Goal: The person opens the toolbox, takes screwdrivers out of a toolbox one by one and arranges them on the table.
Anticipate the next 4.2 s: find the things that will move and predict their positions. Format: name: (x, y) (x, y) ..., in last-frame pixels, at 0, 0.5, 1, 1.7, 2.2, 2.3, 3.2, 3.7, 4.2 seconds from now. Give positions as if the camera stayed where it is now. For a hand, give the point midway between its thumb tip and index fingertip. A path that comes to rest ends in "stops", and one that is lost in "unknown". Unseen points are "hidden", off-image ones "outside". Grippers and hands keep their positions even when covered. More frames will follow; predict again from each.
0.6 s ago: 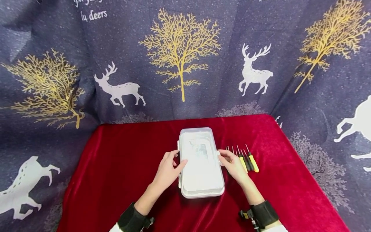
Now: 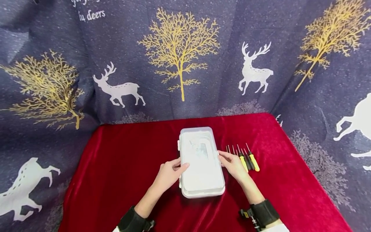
translucent white plastic toolbox: (201, 162) (201, 162) (201, 161) (200, 161) (200, 162) (200, 162) (191, 151) (187, 137) hidden
left hand: (185, 161) (183, 161) (183, 161) (183, 191) (185, 194) (184, 193) (160, 154) (161, 129) unknown
right hand: (218, 154) (217, 155) (217, 155) (212, 133) (206, 129) (206, 129) (217, 136) (214, 137) unknown

